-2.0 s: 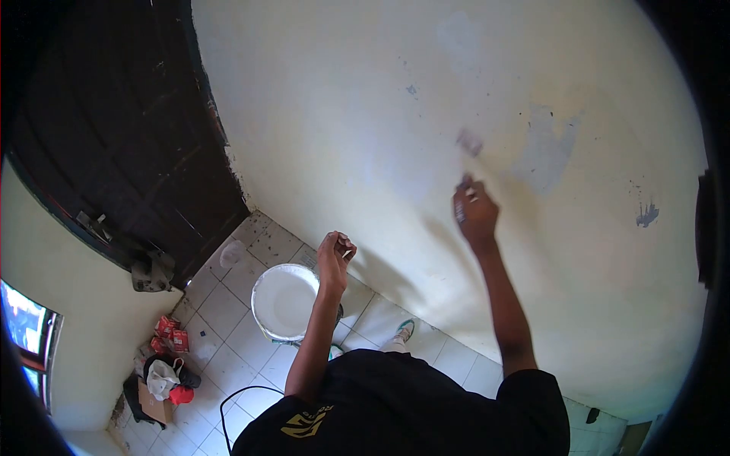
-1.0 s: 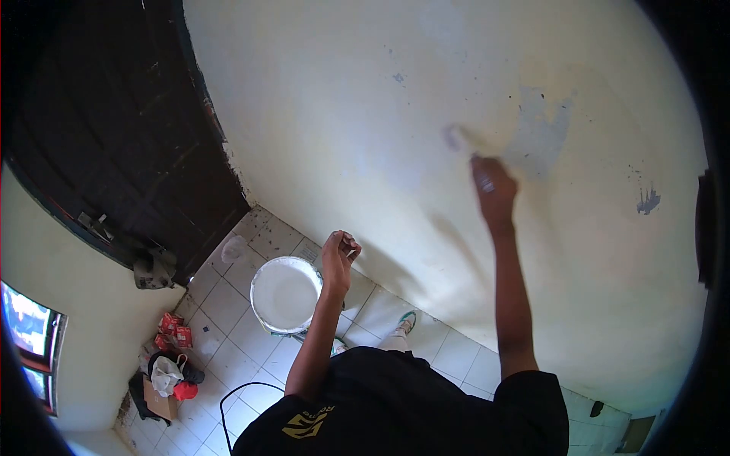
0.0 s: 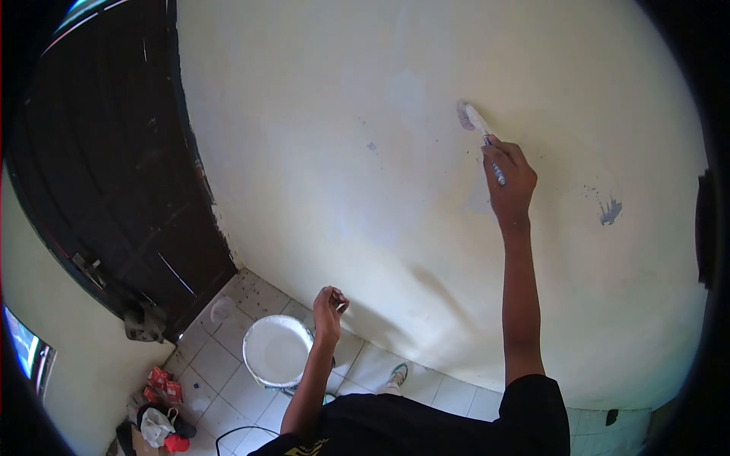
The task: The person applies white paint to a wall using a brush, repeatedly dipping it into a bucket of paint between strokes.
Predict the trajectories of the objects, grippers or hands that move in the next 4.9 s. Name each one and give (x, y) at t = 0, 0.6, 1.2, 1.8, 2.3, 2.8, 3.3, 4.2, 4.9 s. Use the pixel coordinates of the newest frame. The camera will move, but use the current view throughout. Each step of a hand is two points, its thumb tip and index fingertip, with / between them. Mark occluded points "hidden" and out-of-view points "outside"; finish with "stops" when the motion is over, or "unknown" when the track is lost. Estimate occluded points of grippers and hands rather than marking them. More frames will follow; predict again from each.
paintbrush with blue patterned handle: (484, 135) (411, 252) (485, 146) (478, 163) (404, 246) (357, 286) (296, 338) (274, 354) (275, 357)
left hand: (327, 289)/(335, 295) (318, 288)/(326, 294) (327, 300)/(332, 305) (333, 300)/(339, 306) (330, 294)/(337, 298) (281, 310)/(289, 313) (244, 373)/(244, 374) (248, 369)/(257, 374) (249, 370)/(256, 374)
right hand: (486, 158)/(486, 150) (416, 260)/(415, 252) (478, 175)/(477, 169) (479, 180)/(478, 175) (405, 253)/(407, 249) (384, 281)/(380, 286) (303, 335)/(305, 334) (275, 354)/(275, 350) (274, 355)/(279, 355)

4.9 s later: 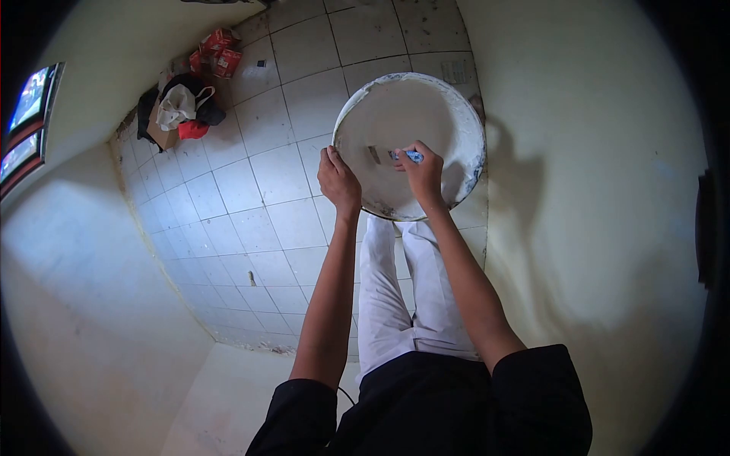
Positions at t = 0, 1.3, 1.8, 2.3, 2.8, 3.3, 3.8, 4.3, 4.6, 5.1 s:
paintbrush with blue patterned handle: (395, 155) (397, 169) (410, 158) (406, 176) (398, 174) (396, 176) (401, 176) (506, 191) (606, 347) hidden
left hand: (331, 148)/(339, 155) (330, 148)/(340, 156) (329, 149)/(339, 154) (329, 149)/(339, 157) (330, 148)/(340, 157) (331, 148)/(341, 157) (332, 149)/(338, 151) (317, 179)/(324, 176) (427, 261)/(436, 243) (541, 410)/(547, 400)
right hand: (396, 152)/(402, 158) (404, 163)/(406, 167) (410, 160)/(419, 157) (412, 170)/(414, 176) (400, 172)/(404, 174) (400, 177)/(403, 175) (405, 183)/(408, 176) (531, 212)/(531, 202) (602, 365)/(609, 354) unknown

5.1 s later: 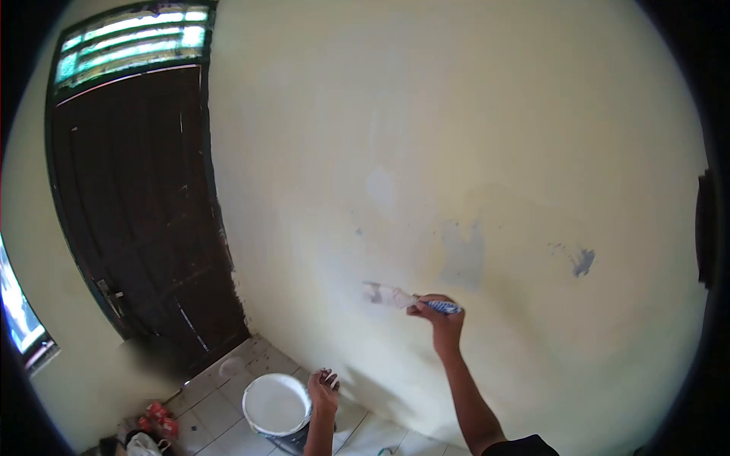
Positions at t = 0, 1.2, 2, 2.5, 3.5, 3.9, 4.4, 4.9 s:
paintbrush with blue patterned handle: (411, 301) (486, 125) (465, 11) (461, 184) (427, 239) (442, 101) (411, 252) (491, 87)
left hand: (318, 371)/(322, 371) (433, 312)/(436, 311) (397, 324)/(399, 324) (400, 324)/(404, 324) (392, 334)/(396, 333) (386, 336)/(391, 335) (388, 334)/(393, 334) (395, 332)/(398, 332)
right hand: (421, 306)/(421, 302) (472, 148)/(476, 147) (471, 13)/(461, 7) (461, 184)/(463, 172) (434, 245)/(431, 241) (443, 106)/(434, 100) (419, 253)/(415, 249) (489, 95)/(484, 83)

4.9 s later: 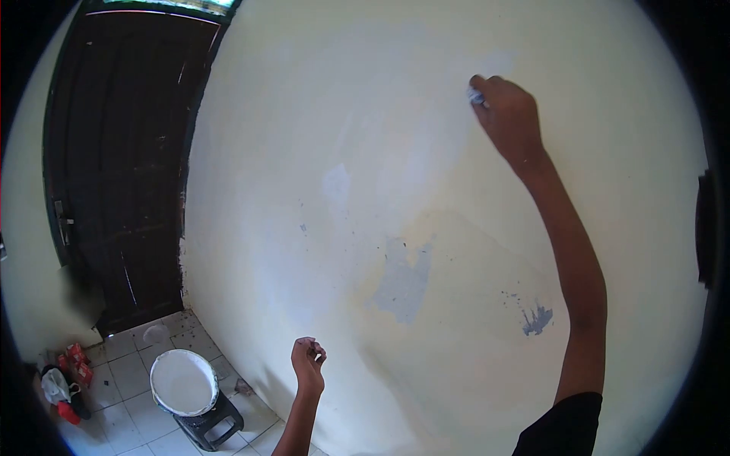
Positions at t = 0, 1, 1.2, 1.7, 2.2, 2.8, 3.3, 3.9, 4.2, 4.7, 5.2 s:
paintbrush with blue patterned handle: (474, 96) (377, 241) (416, 206) (469, 76) (425, 181) (481, 61) (478, 148) (477, 57) (459, 85) (465, 54) (497, 97)
left hand: (307, 342)/(311, 343) (297, 348)/(302, 349) (304, 347)/(309, 348) (312, 347)/(317, 349) (309, 347)/(313, 347) (312, 341)/(318, 342) (320, 333)/(325, 334) (332, 328)/(337, 330) (329, 327)/(334, 328) (315, 324)/(319, 325) (294, 331)/(299, 332)
right hand: (470, 103)/(468, 89) (374, 253)/(358, 245) (415, 202)/(416, 193) (458, 91)/(444, 80) (423, 175)/(427, 169) (480, 77)/(468, 66) (482, 141)/(486, 140) (481, 62)/(468, 50) (461, 78)/(463, 75) (461, 58)/(456, 51) (504, 84)/(507, 80)

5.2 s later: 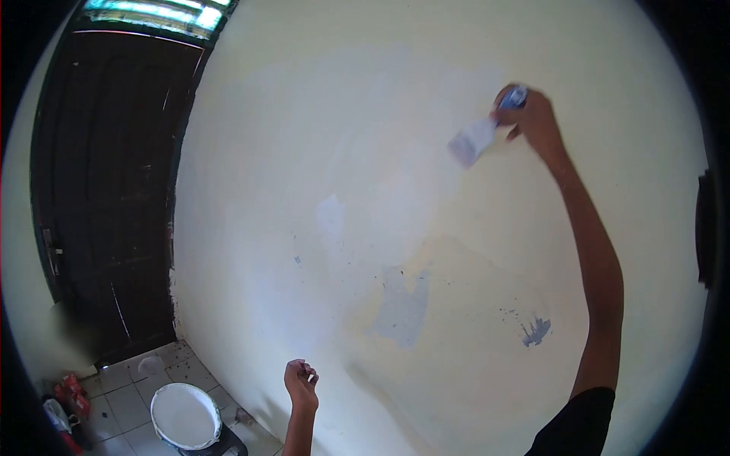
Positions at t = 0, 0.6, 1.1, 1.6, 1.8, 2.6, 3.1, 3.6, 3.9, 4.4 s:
paintbrush with blue patterned handle: (489, 124) (426, 235) (463, 160) (376, 271) (421, 221) (448, 232) (427, 266) (505, 114) (480, 166) (526, 82)
left hand: (297, 363)/(302, 364) (286, 376)/(291, 377) (295, 381)/(298, 382) (299, 376)/(304, 376) (299, 374)/(304, 374) (304, 379)/(308, 379) (301, 379)/(305, 379) (300, 380)/(303, 381) (291, 380)/(295, 380) (314, 377)/(316, 378)
right hand: (496, 111)/(498, 106) (416, 254)/(412, 249) (463, 158)/(462, 150) (377, 276)/(372, 272) (419, 214)/(425, 209) (447, 233)/(449, 223) (421, 285)/(411, 280) (504, 115)/(505, 107) (478, 188)/(466, 178) (531, 81)/(529, 75)

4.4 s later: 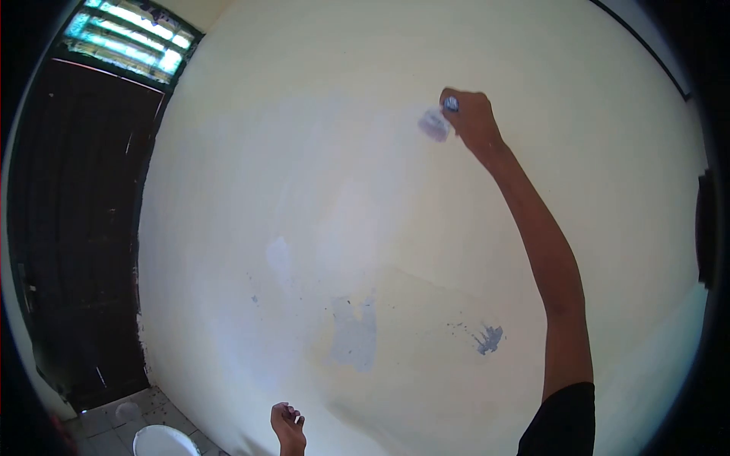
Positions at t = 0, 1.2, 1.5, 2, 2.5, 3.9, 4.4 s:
paintbrush with blue patterned handle: (441, 115) (392, 260) (429, 178) (413, 192) (396, 116) (390, 190) (409, 236)
left hand: (282, 406)/(284, 407) (287, 399)/(289, 401) (286, 402)/(288, 403) (272, 400)/(275, 400) (293, 391)/(295, 393) (246, 391)/(250, 392) (264, 413)/(267, 414)
right hand: (446, 113)/(444, 108) (396, 278)/(393, 274) (434, 169)/(437, 166) (414, 211)/(402, 202) (399, 104)/(404, 98) (389, 208)/(382, 206) (418, 232)/(415, 230)

